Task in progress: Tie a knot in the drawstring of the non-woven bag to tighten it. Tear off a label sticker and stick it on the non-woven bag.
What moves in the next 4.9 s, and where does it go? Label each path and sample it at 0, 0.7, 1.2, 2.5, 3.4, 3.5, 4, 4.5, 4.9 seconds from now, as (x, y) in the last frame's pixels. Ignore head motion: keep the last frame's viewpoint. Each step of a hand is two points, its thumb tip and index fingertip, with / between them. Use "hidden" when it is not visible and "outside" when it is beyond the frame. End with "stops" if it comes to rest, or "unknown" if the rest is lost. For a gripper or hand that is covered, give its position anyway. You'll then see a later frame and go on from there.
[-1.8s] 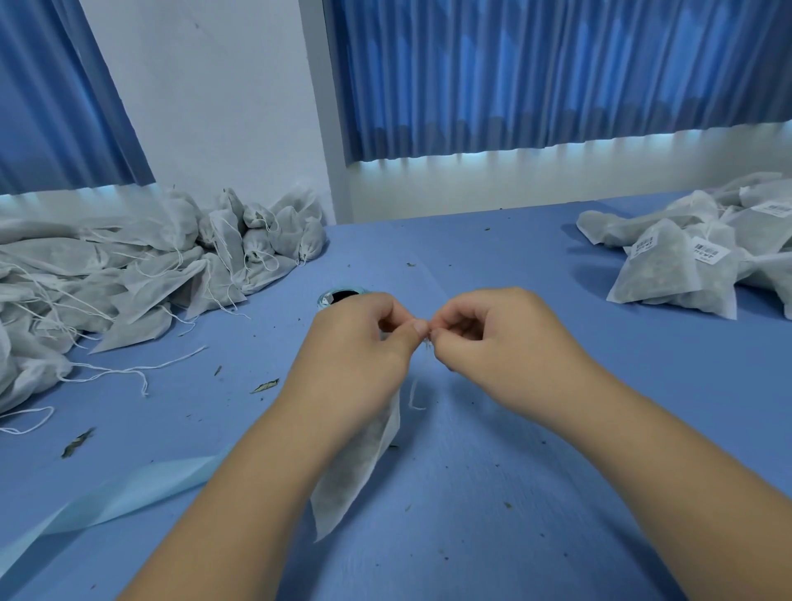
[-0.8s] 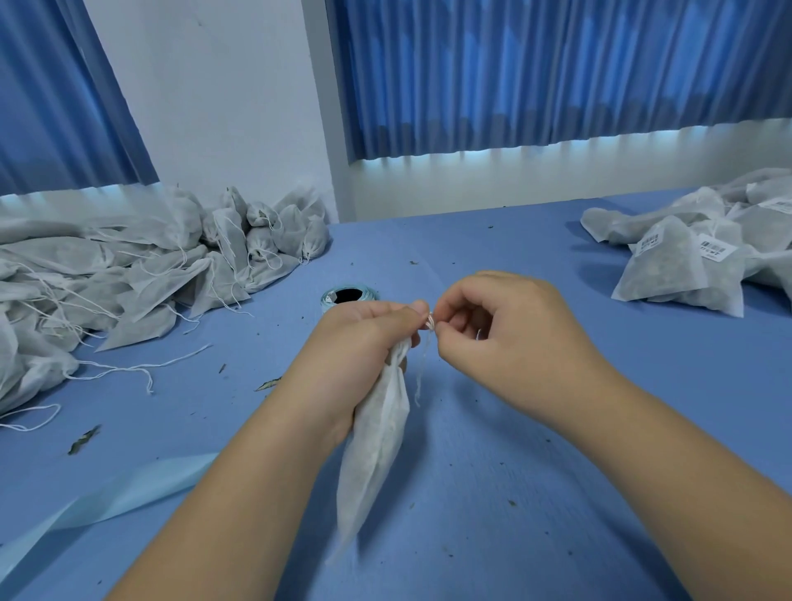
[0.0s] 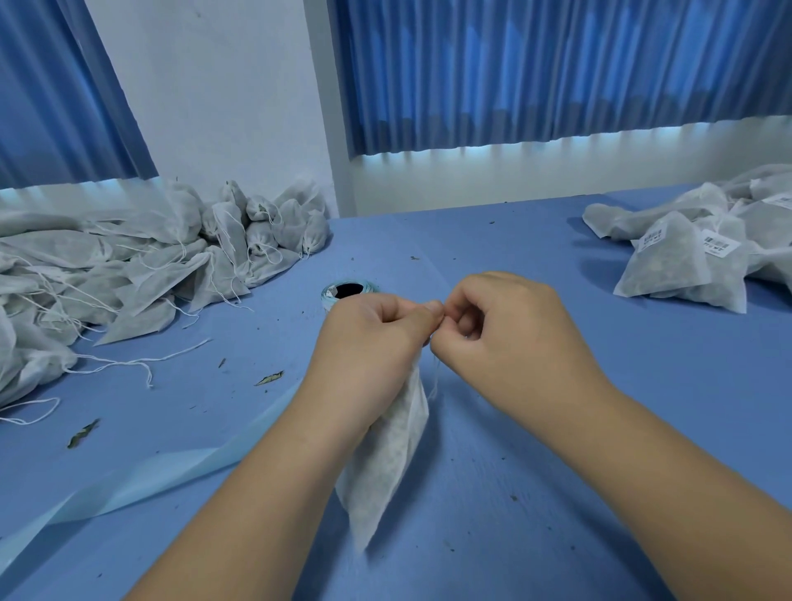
white non-woven drawstring bag: (384, 446) (375, 448) (366, 447) (378, 458) (377, 443) (375, 445) (474, 409) (449, 369) (435, 350)
left hand: (438, 301)/(436, 340) (427, 293)/(432, 323) (445, 289)/(448, 305) (448, 320)/(456, 332) (442, 296)/(441, 318) (444, 301)/(441, 321) (487, 378)/(464, 395) (446, 323)/(451, 323) (427, 298)/(444, 316)
right hand: (438, 319)/(447, 332) (475, 288)/(488, 289) (479, 311)/(486, 316) (461, 336)/(460, 344) (514, 276)/(524, 281) (515, 287)/(525, 293) (560, 246)/(578, 254) (454, 318)/(451, 324) (458, 319)/(420, 311)

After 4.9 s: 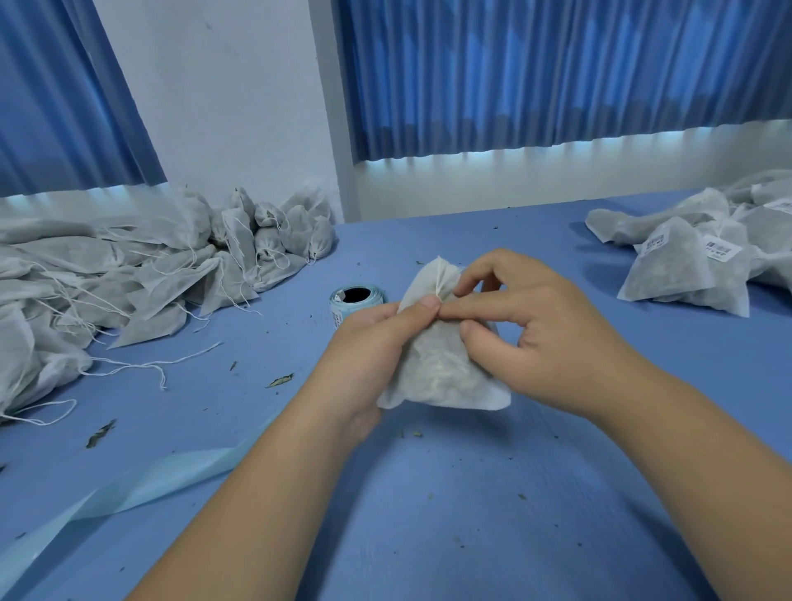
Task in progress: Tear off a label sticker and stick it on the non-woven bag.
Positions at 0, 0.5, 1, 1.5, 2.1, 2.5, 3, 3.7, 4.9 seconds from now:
white non-woven drawstring bag: (443, 353) (336, 362) (354, 406) (386, 413) (375, 426) (314, 436) (299, 444) (298, 415) (286, 404)
label roll with light blue backing strip: (356, 305) (356, 305) (356, 305) (356, 305) (356, 305) (356, 305) (344, 311) (337, 312) (329, 318)
left hand: (435, 302)/(452, 320) (324, 331)/(332, 350) (345, 359)/(350, 377) (364, 354)/(374, 380) (373, 394)/(397, 386) (291, 408)/(306, 422) (267, 410)/(256, 434) (271, 370)/(267, 385) (250, 371)/(253, 378)
right hand: (466, 323)/(429, 315) (429, 333)/(407, 327) (386, 348)/(384, 332) (375, 372)/(378, 385) (363, 400)/(413, 378) (382, 372)/(406, 372) (355, 362)/(334, 311) (328, 370)/(330, 371) (314, 374)/(315, 384)

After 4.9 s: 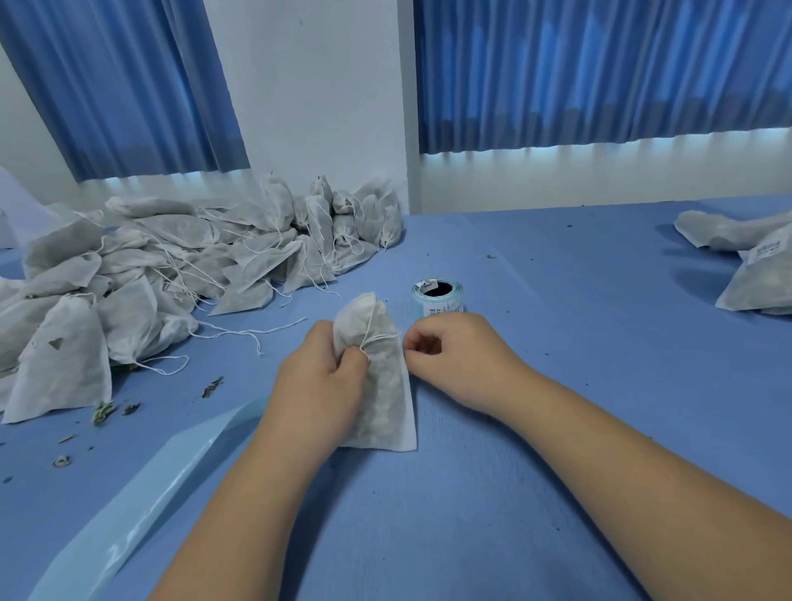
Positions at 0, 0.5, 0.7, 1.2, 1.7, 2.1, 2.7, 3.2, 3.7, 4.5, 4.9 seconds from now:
white non-woven drawstring bag: (377, 378) (376, 378) (377, 381) (379, 382) (379, 384) (382, 385) (371, 380) (367, 381) (361, 342) (551, 396) (537, 395)
white barcode label sticker: hidden hidden hidden hidden hidden hidden (422, 357) (440, 367) (454, 337) (543, 319) (522, 338)
left hand: (347, 344)/(348, 351) (344, 347)/(349, 351) (348, 349)/(353, 351) (351, 349)/(354, 356) (352, 350)/(358, 357) (358, 351)/(362, 359) (344, 348)/(354, 355) (341, 350)/(351, 357) (336, 320)/(350, 313) (543, 368)/(541, 365) (527, 368)/(543, 364)
right hand: (402, 353)/(404, 362) (402, 358)/(404, 360) (406, 364)/(409, 368) (407, 359)/(405, 366) (409, 366)/(410, 368) (409, 367)/(417, 370) (434, 355)/(426, 334) (453, 364)/(434, 359) (478, 338)/(452, 332) (570, 330)/(552, 324) (562, 346)/(529, 344)

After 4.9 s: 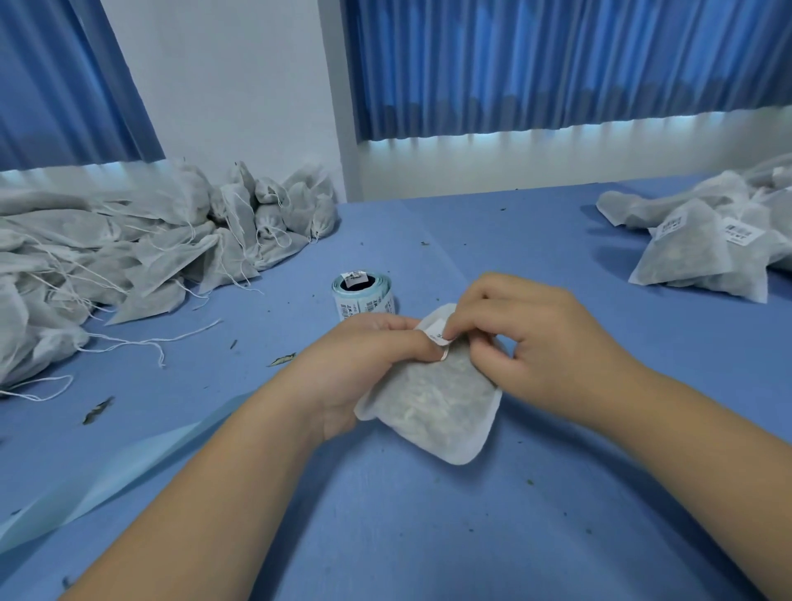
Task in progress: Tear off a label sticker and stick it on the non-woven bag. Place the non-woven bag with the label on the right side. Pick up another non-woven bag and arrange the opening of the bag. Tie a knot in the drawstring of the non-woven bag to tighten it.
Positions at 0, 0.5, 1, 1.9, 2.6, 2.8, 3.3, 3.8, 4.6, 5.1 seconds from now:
white non-woven drawstring bag: (433, 394) (423, 376) (472, 358) outside outside stops
white barcode label sticker: (437, 328) (428, 332) (466, 312) (751, 124) hidden hidden hidden hidden hidden outside
white non-woven drawstring bag: (168, 261) (168, 261) (168, 261) (168, 261) (168, 261) (168, 261) (171, 257) (180, 261) (383, 191) (522, 252)
left hand: (442, 360)/(458, 354) (430, 306)/(444, 324) (451, 298)/(455, 316) (603, 170)/(607, 182) (385, 248)/(389, 249) (262, 272)/(272, 282) (176, 295)/(183, 276) (190, 294)/(189, 291) (335, 217)/(356, 170) (540, 234)/(541, 210)
right hand: (477, 334)/(444, 335) (478, 356)/(420, 338) (442, 335)/(464, 300) (720, 187)/(719, 187) (428, 284)/(413, 281) (324, 275)/(308, 265) (308, 284)/(318, 295) (311, 282)/(315, 297) (429, 184)/(425, 176) (507, 261)/(485, 285)

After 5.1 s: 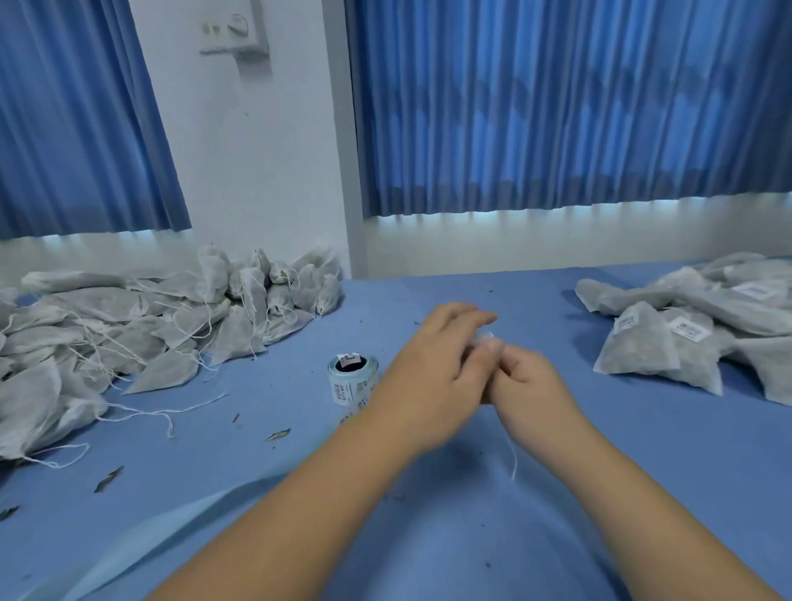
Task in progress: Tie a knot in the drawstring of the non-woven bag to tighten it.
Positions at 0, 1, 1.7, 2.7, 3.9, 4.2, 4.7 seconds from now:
white non-woven drawstring bag: (484, 349) (421, 473) (397, 507) (410, 520) (405, 500) (407, 502) (403, 506)
left hand: (492, 340)/(497, 317) (488, 370)/(488, 402) (473, 395)/(479, 432) (458, 399)/(454, 426) (464, 386)/(452, 406) (461, 382)/(455, 407) (453, 385)/(459, 402)
right hand: (471, 357)/(450, 379) (477, 354)/(481, 368) (473, 372)/(470, 388) (469, 410)/(459, 420) (455, 397)/(465, 382) (464, 394)/(447, 394) (455, 398)/(454, 420)

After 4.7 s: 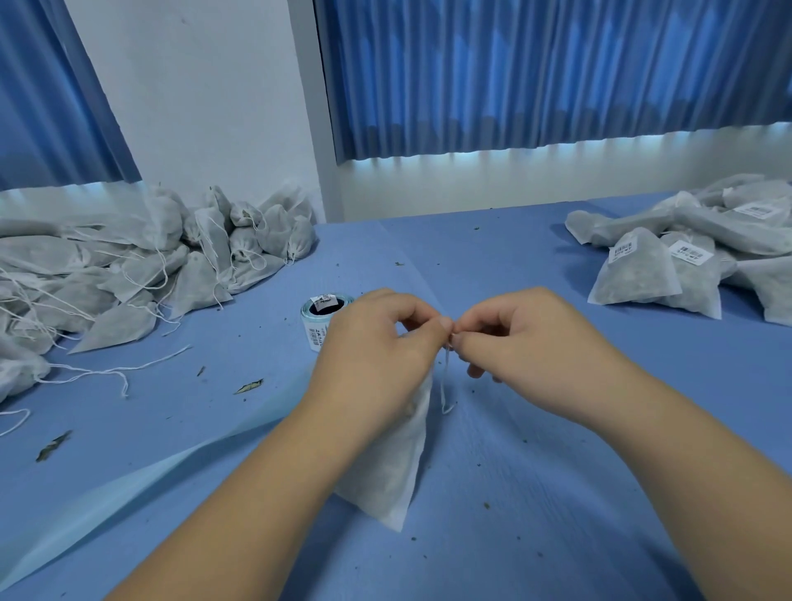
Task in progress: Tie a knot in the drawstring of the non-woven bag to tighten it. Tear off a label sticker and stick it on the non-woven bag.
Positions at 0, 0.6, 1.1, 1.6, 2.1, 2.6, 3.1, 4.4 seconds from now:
white non-woven drawstring bag: (390, 452) (391, 467) (407, 457) (417, 455) (414, 451) (406, 461) (399, 450) (445, 380)
left hand: (443, 318)/(450, 336) (450, 321)/(450, 352) (443, 312)/(443, 344) (446, 310)/(445, 333) (448, 305)/(456, 332) (458, 317)/(460, 350) (447, 313)/(440, 341) (442, 314)/(442, 330)
right hand: (445, 332)/(445, 356) (444, 330)/(449, 349) (444, 322)/(433, 330) (448, 319)/(450, 332) (465, 317)/(465, 334) (472, 293)/(491, 306) (489, 302)/(515, 309) (442, 345)/(439, 351)

